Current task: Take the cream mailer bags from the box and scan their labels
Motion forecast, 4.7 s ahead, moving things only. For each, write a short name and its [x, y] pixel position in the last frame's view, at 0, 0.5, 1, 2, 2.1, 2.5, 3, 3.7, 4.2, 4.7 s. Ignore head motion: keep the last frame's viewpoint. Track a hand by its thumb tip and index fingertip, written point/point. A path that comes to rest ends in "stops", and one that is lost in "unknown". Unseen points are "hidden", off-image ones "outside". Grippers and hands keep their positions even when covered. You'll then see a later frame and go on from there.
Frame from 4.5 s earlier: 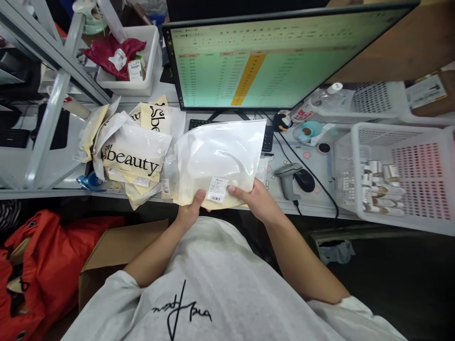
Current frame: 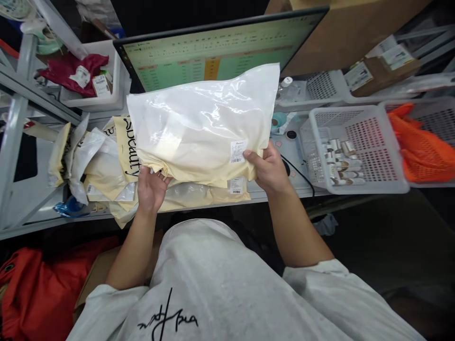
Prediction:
cream beauty mailer bag: [203, 128] [193, 163] [182, 167] [186, 168] stops
small cream and white mailer bag: [107, 168] [107, 168] [101, 176] [163, 163] [180, 168] [181, 173] [183, 178] [183, 179] [183, 174] [148, 172]
left hand: [148, 163]/[154, 166] [150, 189]/[145, 183] [119, 189]/[102, 185] [179, 199]/[181, 198] [190, 207]/[194, 204] [187, 211]/[191, 211] [161, 192]/[158, 190] [155, 190]/[154, 188] [146, 194]/[150, 193] [110, 176]/[108, 175]
right hand: [244, 149]/[245, 136] [220, 174]/[220, 165] [197, 173]/[198, 164] [198, 173]/[200, 171] [200, 173]/[201, 173] [208, 169]/[210, 174] [197, 171]/[203, 175] [199, 169]/[202, 174] [187, 195]/[194, 200] [186, 177]/[182, 187]

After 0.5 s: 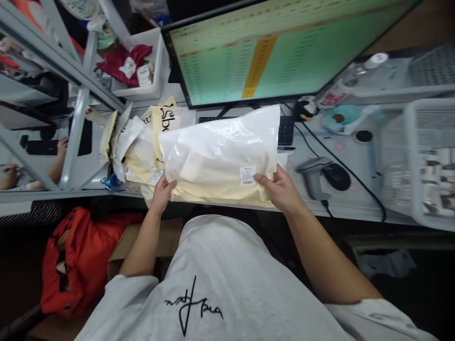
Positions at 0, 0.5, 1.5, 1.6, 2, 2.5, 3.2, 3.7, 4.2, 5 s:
cream beauty mailer bag: [222, 159] [209, 162] [213, 163] stops
small cream and white mailer bag: [142, 152] [136, 161] [192, 156] [208, 163] [208, 168] [208, 173] [208, 174] [209, 169] [175, 163] [167, 154]
left hand: [175, 179]/[172, 173] [148, 174]/[135, 169] [202, 194]/[204, 193] [213, 203]/[217, 201] [208, 206]/[213, 207] [185, 184]/[182, 181] [179, 181]/[179, 178] [171, 183]/[175, 183] [143, 162]/[141, 161] [222, 224]/[223, 227]
right hand: [252, 174]/[253, 164] [224, 169]/[226, 160] [225, 170]/[227, 168] [227, 170]/[228, 170] [237, 167]/[239, 173] [225, 167]/[230, 173] [227, 166]/[230, 172] [211, 191]/[217, 197] [213, 173]/[207, 182] [313, 193]/[309, 193]

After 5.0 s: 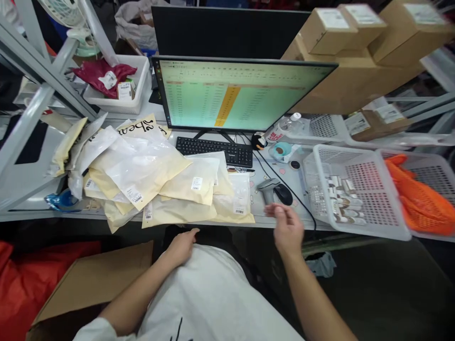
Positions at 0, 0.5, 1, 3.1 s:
left hand: [199, 242]/[200, 245] [205, 208]/[212, 200] [210, 213]/[212, 205] [240, 273]/[250, 251]

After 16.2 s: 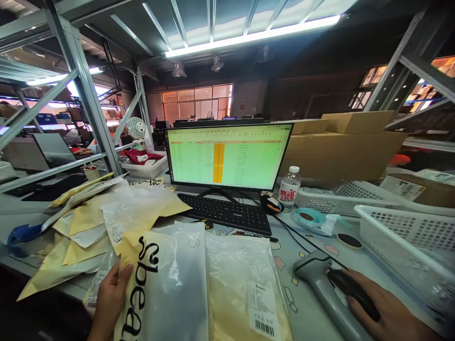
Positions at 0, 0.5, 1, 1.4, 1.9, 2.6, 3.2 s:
cream mailer bag with dark contents: [167, 284] [179, 327] [97, 126] [183, 286] [173, 291] [172, 283] [165, 291]
left hand: [133, 262]/[134, 261] [147, 280]/[146, 290] [78, 190]/[84, 193] [210, 312]/[220, 322] [218, 323]/[220, 320] [201, 339]/[220, 323] outside/[226, 338]

